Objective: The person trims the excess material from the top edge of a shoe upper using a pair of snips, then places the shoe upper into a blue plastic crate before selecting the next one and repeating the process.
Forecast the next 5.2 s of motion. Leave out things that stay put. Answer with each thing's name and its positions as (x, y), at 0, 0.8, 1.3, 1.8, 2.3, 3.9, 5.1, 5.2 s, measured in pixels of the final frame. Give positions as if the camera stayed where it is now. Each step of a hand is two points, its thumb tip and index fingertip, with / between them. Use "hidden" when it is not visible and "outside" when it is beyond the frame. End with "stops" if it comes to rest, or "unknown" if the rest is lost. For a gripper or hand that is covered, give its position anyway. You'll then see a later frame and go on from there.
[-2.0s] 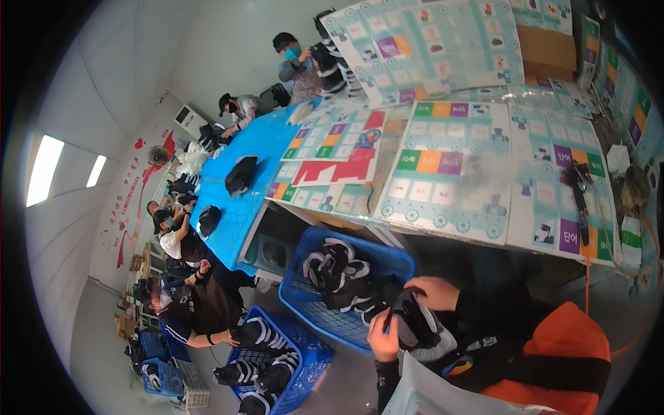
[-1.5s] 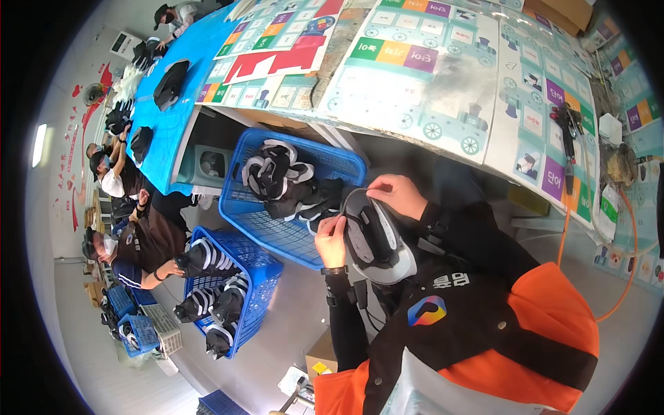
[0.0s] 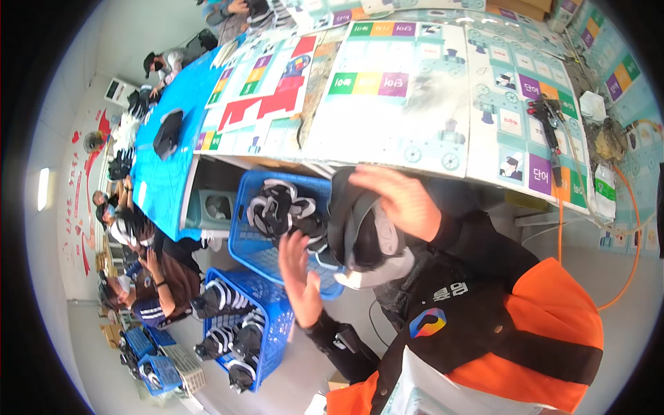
black and grey shoe upper: (365, 228) (369, 100) (345, 92) (367, 104) (369, 107) (369, 110) (162, 142) (150, 144)
black and red hand tool with hose: (546, 120) (538, 109) (498, 97) (424, 119) (424, 118) (428, 120) (532, 107) (532, 107)
left hand: (316, 269)/(294, 239) (379, 66)/(374, 59) (361, 62)/(351, 65) (376, 70)/(364, 75) (377, 81)/(368, 88) (371, 90)/(364, 88) (150, 190)/(159, 186) (144, 187)/(150, 183)
right hand: (380, 201)/(356, 182) (535, 124)/(544, 113) (504, 120)/(497, 109) (436, 134)/(430, 132) (434, 131)/(429, 129) (440, 133)/(437, 128) (513, 107)/(514, 85) (504, 109)/(504, 87)

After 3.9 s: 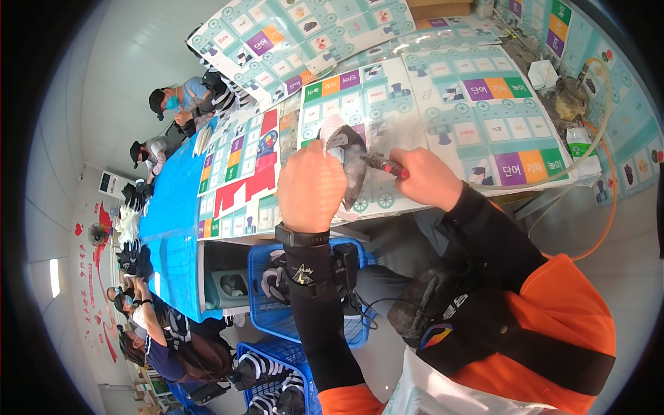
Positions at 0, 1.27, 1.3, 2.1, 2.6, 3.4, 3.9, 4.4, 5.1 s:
black and grey shoe upper: (344, 163) (166, 229) (156, 233) (163, 241) stops
black and grey shoe upper: hidden hidden hidden (350, 279) (351, 282) (316, 284) (326, 313) (399, 139) (390, 306)
black and grey shoe upper: hidden hidden hidden hidden hidden hidden (312, 280) (235, 198) (254, 191)
black and red hand tool with hose: (386, 165) (486, 107) stops
left hand: (326, 158)/(321, 156) (166, 278)/(173, 273) (160, 276)/(164, 271) (356, 292)/(350, 289) (335, 297)/(345, 308) (317, 315)/(319, 310) (312, 342)/(310, 326) (235, 238)/(236, 231) (370, 298)/(358, 281)
right hand: (402, 172)/(398, 167) (468, 115)/(462, 94) (460, 121)/(453, 101) (445, 181)/(438, 167) (448, 182)/(445, 167) (440, 186)/(428, 173) (349, 297)/(323, 278) (472, 165)/(463, 127) (359, 263)/(372, 262)

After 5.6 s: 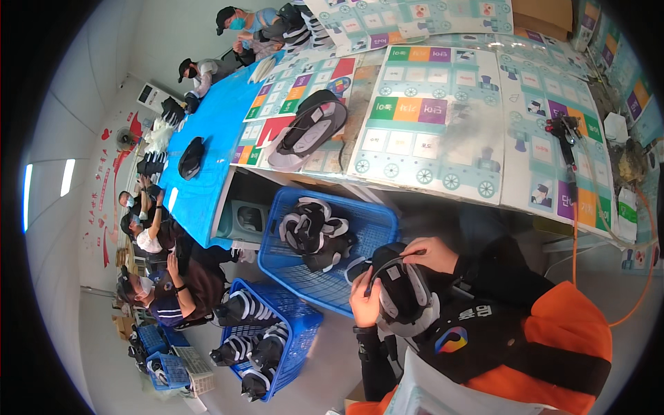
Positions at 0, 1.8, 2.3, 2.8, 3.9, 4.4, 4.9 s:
black and grey shoe upper: (403, 290) (404, 223) (416, 90) (452, 99) (447, 104) (443, 100) (436, 95)
black and red hand tool with hose: (563, 135) hidden hidden (557, 107) (555, 109) (553, 104) (565, 104)
left hand: (377, 281)/(370, 268) (362, 275)/(352, 256) (389, 128)/(374, 111) (427, 126)/(420, 114) (421, 130)/(414, 120) (418, 126)/(410, 115) (418, 109)/(407, 101)
right hand: (406, 262)/(403, 257) (448, 173)/(444, 155) unknown

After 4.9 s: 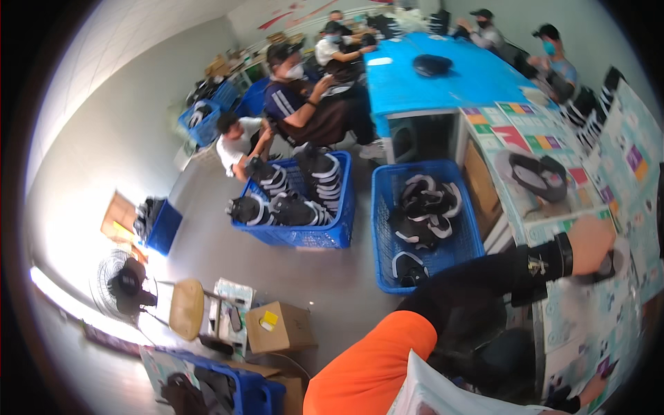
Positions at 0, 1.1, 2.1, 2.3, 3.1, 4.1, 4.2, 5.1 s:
black and grey shoe upper: (604, 261) (583, 260) (581, 256) (581, 257) (581, 257) (587, 242) (583, 234) (454, 47)
black and red hand tool with hose: (606, 368) (591, 300) (586, 295) (584, 296) (595, 297) (585, 309) (596, 339) (594, 372)
left hand: (597, 254)/(599, 244) (603, 258)/(602, 251) (601, 256)/(597, 247) (601, 256)/(597, 247) (599, 256)/(598, 247) (604, 232)/(597, 224) (595, 223)/(587, 216) (506, 159)/(502, 158)
right hand: (606, 363)/(613, 358) (580, 310)/(574, 311) (572, 304)/(572, 304) (569, 305)/(569, 306) (585, 308)/(583, 304) (572, 323)/(580, 311) (586, 350)/(593, 342) (574, 330)/(582, 317)

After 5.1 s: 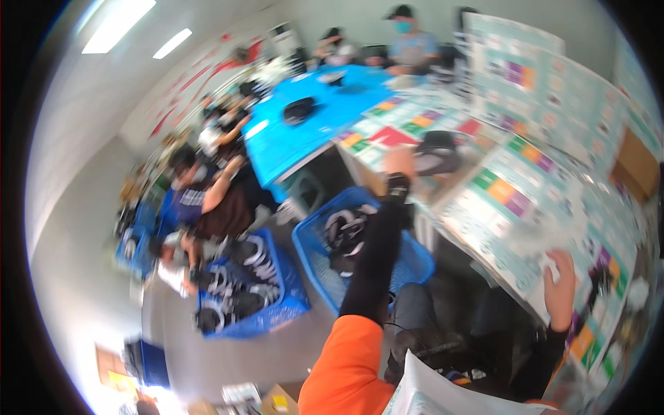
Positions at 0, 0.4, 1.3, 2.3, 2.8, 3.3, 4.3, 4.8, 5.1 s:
black and grey shoe upper: (434, 154) (436, 270) (423, 318) (425, 321) (474, 238) (517, 195) (529, 203) stops
black and red hand tool with hose: (599, 285) (599, 285) (599, 285) (599, 285) (599, 285) (605, 277) (558, 239) (553, 233) (547, 234)
left hand: (410, 157)/(406, 158) (409, 286)/(405, 287) (411, 287)/(411, 285) (423, 281)/(427, 277) (420, 246)/(417, 229) (519, 176)/(511, 170) (539, 190)/(533, 186) (537, 194)/(530, 187) (535, 196)/(528, 186)
right hand: (550, 271)/(552, 256) (473, 264)/(475, 237) (442, 285)/(442, 282) (448, 285)/(431, 270) (523, 249)/(530, 226) (602, 286)/(610, 283) (547, 249)/(545, 255) (539, 247)/(540, 255) (535, 248)/(537, 254)

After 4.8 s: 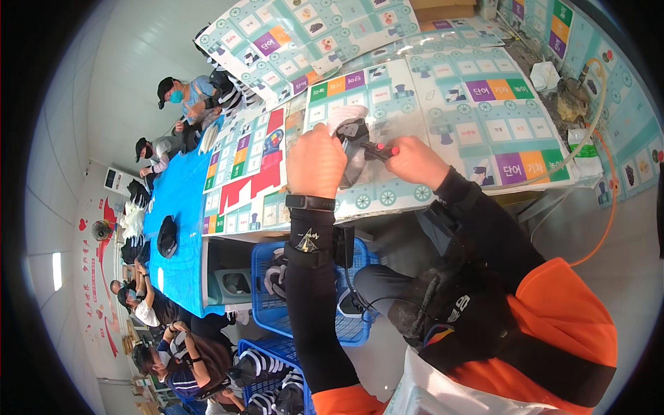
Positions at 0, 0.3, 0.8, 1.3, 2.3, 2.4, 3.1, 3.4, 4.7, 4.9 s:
black and grey shoe upper: (350, 145) (350, 146) (351, 146) (349, 146) (353, 143) (351, 144) (162, 217) (190, 232) stops
black and grey shoe upper: hidden hidden hidden hidden hidden hidden hidden (319, 279) (301, 279) (304, 274)
black and red hand tool with hose: (379, 150) (374, 158) (376, 155) (376, 168) (387, 151) (382, 159) (493, 117) stops
left hand: (335, 138)/(325, 139) (336, 141)/(324, 140) (336, 142)/(324, 141) (335, 142)/(323, 142) (337, 142)/(324, 142) (336, 141)/(324, 142) (185, 252)/(178, 258) (280, 270)/(273, 279) (316, 278)/(314, 278) (305, 281)/(305, 281)
right hand: (392, 163)/(401, 166) (389, 168)/(397, 170) (389, 169)/(394, 168) (391, 175)/(395, 177) (401, 159)/(402, 162) (397, 165)/(400, 168) (461, 125)/(454, 105) (415, 182)/(402, 174) (361, 231)/(351, 214) (362, 230)/(348, 216)

